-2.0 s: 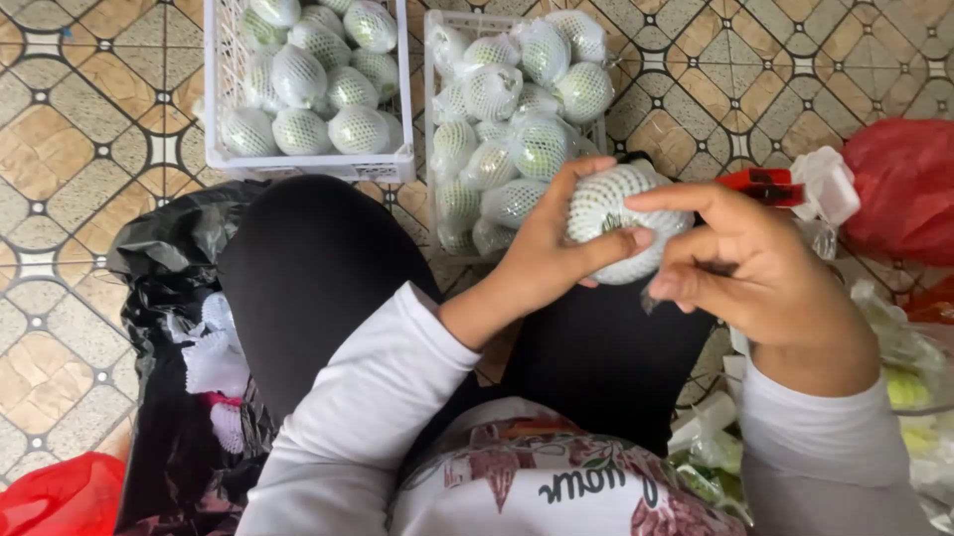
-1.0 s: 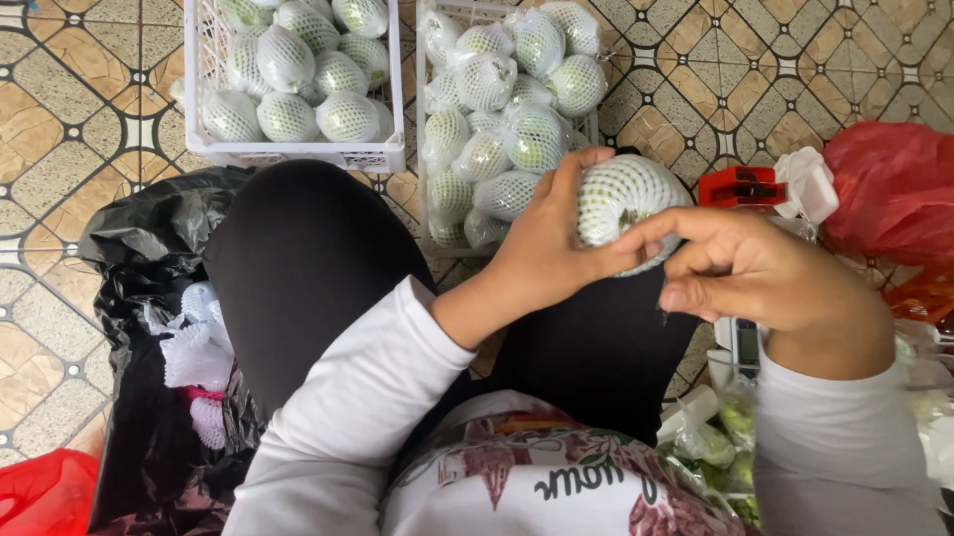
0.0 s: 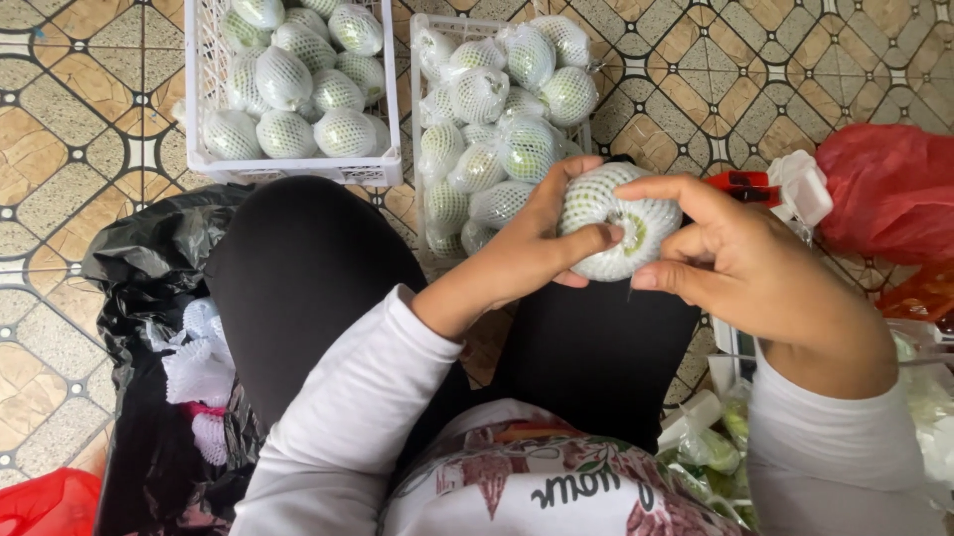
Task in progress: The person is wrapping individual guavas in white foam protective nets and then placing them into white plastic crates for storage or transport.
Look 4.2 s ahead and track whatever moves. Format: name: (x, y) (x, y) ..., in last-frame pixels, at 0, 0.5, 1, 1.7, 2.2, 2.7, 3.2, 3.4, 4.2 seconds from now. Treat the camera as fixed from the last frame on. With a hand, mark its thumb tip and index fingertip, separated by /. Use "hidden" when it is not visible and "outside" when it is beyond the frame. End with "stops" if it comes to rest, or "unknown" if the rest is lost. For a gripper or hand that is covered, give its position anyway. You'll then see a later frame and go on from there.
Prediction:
guava in white foam net and clear plastic: (619, 220) (601, 234) (624, 235) (588, 104) (595, 130) (831, 126) (559, 135) (564, 142) (589, 208)
left hand: (615, 230)/(601, 166) (600, 211)/(606, 175) (625, 281)/(599, 177) (495, 128)/(453, 77) outside outside/(518, 62) (464, 113)/(534, 110) (466, 135)/(517, 108) (474, 172)/(548, 149)
right hand: (640, 281)/(620, 203) (611, 255)/(589, 185) (624, 256)/(643, 155) (655, 33)/(656, 19) (655, 97)/(560, 80) (597, 166)/(724, 46) (556, 226)/(571, 121) (603, 202)/(587, 118) (619, 214)/(615, 159)

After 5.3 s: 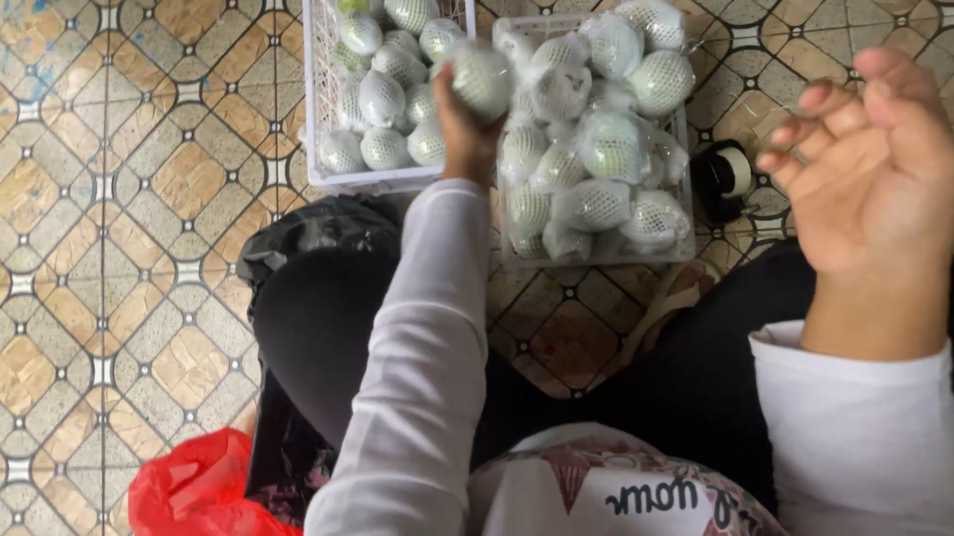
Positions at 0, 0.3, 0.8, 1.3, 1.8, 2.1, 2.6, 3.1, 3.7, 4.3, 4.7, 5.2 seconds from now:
guava in white foam net and clear plastic: (477, 82) (421, 52) outside outside stops
guava in white foam net and clear plastic: (559, 89) (559, 89) (559, 89) (555, 96) outside (638, 1) (628, 93) (633, 101) (610, 81) (619, 87) (674, 157) (644, 144)
left hand: (444, 67)/(460, 56) (386, 30)/(400, 43) outside/(374, 19) (547, 142)/(559, 65) outside (662, 129)/outside (637, 189)/(567, 13) (625, 169)/(605, 52) (621, 154)/(581, 35) (627, 159)/(580, 40) (661, 203)/(622, 72) (580, 103)/(581, 79)
right hand: (868, 96)/(868, 71) (816, 108)/(821, 64) (788, 119)/(787, 72) (797, 112)/(814, 73) (645, 50)/outside (595, 128)/outside (621, 106)/(622, 59) (718, 73)/(734, 18) (822, 22)/(790, 17) (721, 128)/outside (614, 138)/(609, 135) (586, 217)/(602, 41)

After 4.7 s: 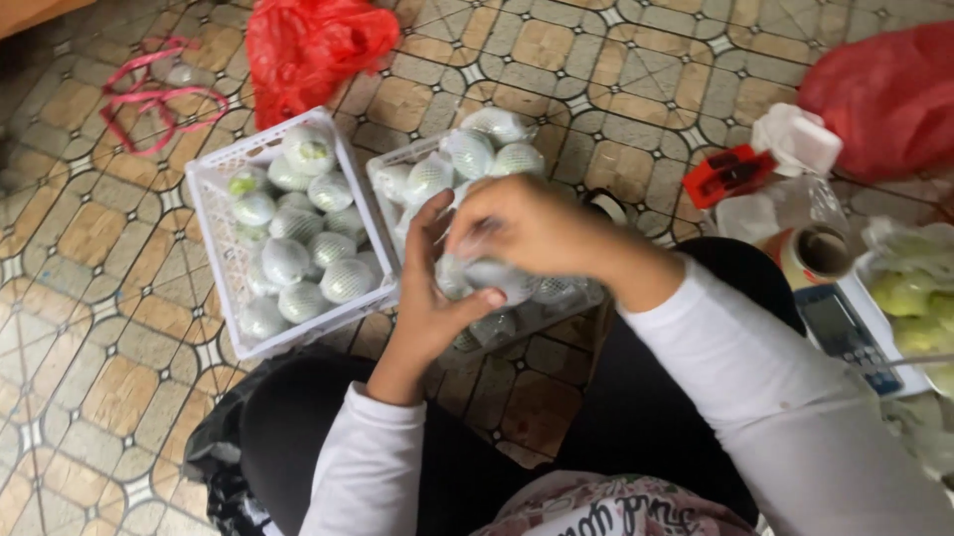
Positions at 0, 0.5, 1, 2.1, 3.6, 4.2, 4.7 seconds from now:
guava in white foam net and clear plastic: (489, 271) (505, 250) (480, 286) (503, 179) (523, 172) (531, 168) (460, 198)
left hand: (511, 296)/(450, 199) (427, 232)/(427, 208) (350, 276)/(361, 283) (430, 251)/(432, 264) (432, 247)/(436, 242) (417, 245)/(408, 237) (447, 234)/(454, 236)
right hand: (459, 254)/(452, 255) (462, 324)/(406, 201) (458, 235)/(422, 281) (476, 147)/(471, 128) (464, 198)/(479, 151) (474, 201)/(471, 151) (459, 214)/(481, 141)

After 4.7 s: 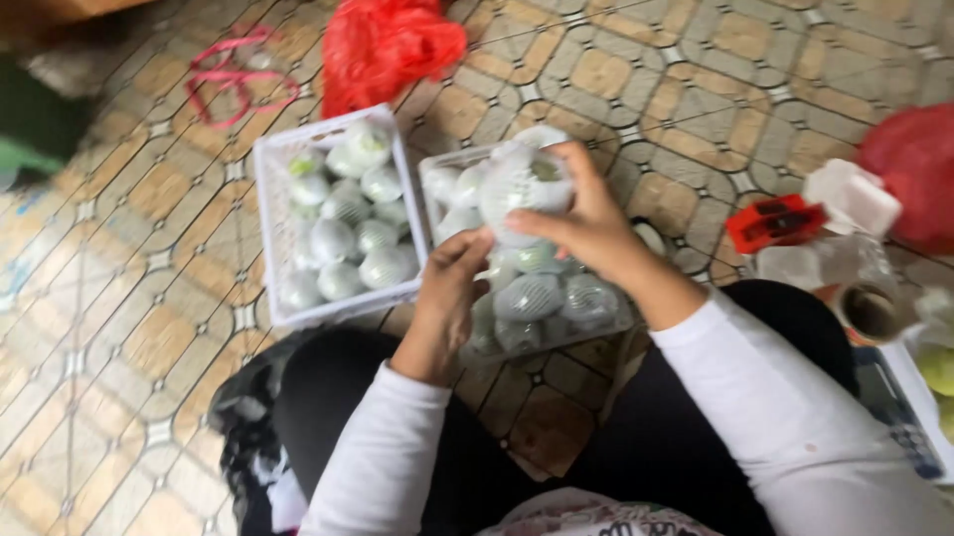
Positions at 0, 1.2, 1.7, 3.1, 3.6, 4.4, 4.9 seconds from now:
guava in white foam net and clear plastic: (525, 194) (520, 205) (496, 206) hidden hidden (461, 181) (450, 187)
left hand: (490, 236)/(496, 239) (504, 247)/(489, 243) (490, 241)/(493, 199) unknown
right hand: (509, 217)/(538, 154) (535, 171)/(522, 198) (551, 181)/(538, 162) (662, 259)/(668, 270) (646, 264)/(648, 274) (675, 286)/(688, 297) (684, 311)/(684, 319)

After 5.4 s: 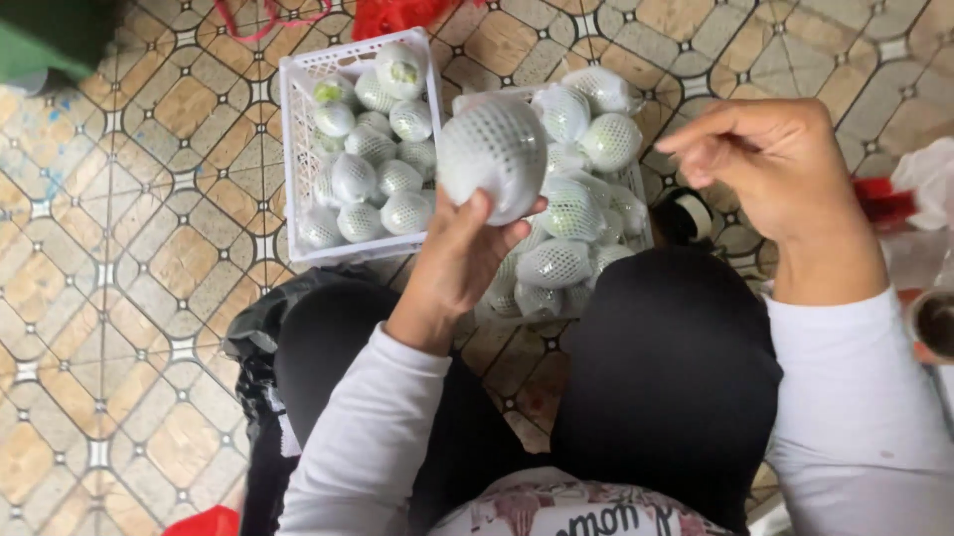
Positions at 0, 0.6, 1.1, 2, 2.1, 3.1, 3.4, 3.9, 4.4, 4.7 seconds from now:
guava in white foam net and clear plastic: (490, 156) (435, 179) (406, 188) (449, 218) (467, 218) (487, 199) (481, 186) (483, 186) (494, 185) (487, 190)
left hand: (484, 194)/(484, 145) (436, 248)/(391, 143) (445, 255)/(352, 160) (491, 275)/(417, 150) (506, 284)/(440, 150) (532, 225)/(469, 149) (524, 216)/(457, 144) (526, 216)/(457, 144) (535, 217)/(471, 147) (531, 215)/(469, 150)
right hand: (676, 153)/(669, 150) (471, 241)/(511, 198) (443, 232)/(498, 193) (505, 264)/(465, 159) (514, 235)/(492, 195) (534, 170)/(534, 139) (642, 97)/(643, 88) (646, 100)/(676, 78) (571, 143)/(572, 156) (502, 248)/(553, 81)

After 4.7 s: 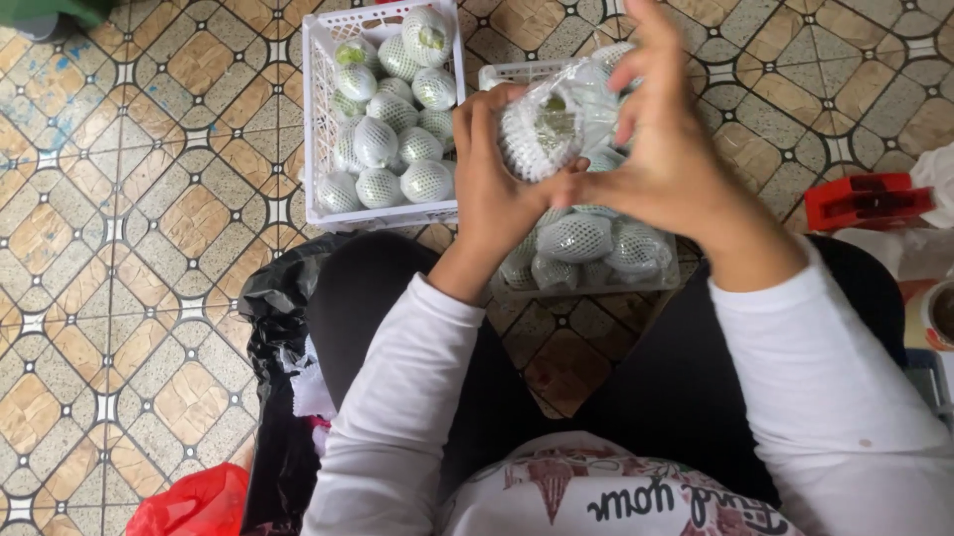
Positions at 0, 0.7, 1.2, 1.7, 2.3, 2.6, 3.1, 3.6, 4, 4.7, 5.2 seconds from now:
guava in white foam net and clear plastic: (543, 131) (547, 155) (550, 171) (553, 143) (597, 97) (607, 94) (609, 109) (613, 105) (615, 103) (612, 108) (610, 111)
left hand: (580, 163)/(521, 93) (571, 171)/(567, 183) (498, 129)/(506, 149) (503, 132)/(528, 146) (523, 137)/(536, 181) (538, 150)/(545, 188) (525, 182)/(558, 170) (578, 173)/(563, 152) (571, 161)/(572, 164) (573, 159)/(564, 147) (567, 154)/(562, 152)
right hand: (561, 185)/(626, 15) (536, 154)/(552, 159) (536, 215)/(522, 132) (592, 138)/(553, 76) (643, 131)/(625, 21) (727, 59)/(578, 54) (649, 48)/(586, 67) (647, 60)/(606, 64) (640, 66)/(621, 60) (664, 56)/(603, 63) (664, 57)/(591, 73)

